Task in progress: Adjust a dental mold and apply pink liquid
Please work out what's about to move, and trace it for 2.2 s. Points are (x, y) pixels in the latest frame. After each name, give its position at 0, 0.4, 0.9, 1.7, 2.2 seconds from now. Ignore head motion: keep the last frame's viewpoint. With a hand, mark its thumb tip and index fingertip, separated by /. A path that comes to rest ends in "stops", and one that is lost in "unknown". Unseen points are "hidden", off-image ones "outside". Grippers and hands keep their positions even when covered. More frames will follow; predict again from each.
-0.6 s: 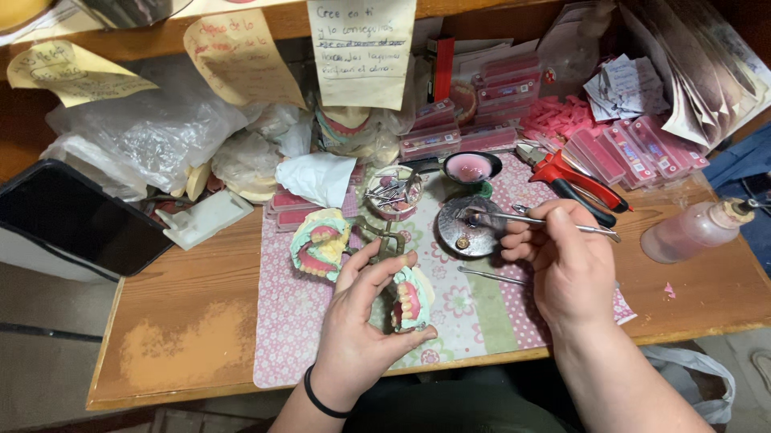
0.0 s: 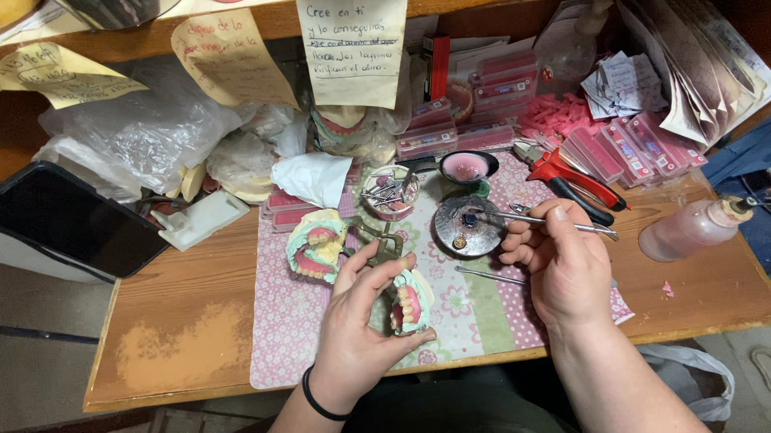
metal wax carving tool: (542, 221) (543, 222) (505, 277) (500, 291) (500, 305)
right hand: (555, 209)/(538, 214) (557, 209)/(538, 215) (519, 272)/(495, 273) (510, 293)/(487, 293) (508, 311)/(486, 305)

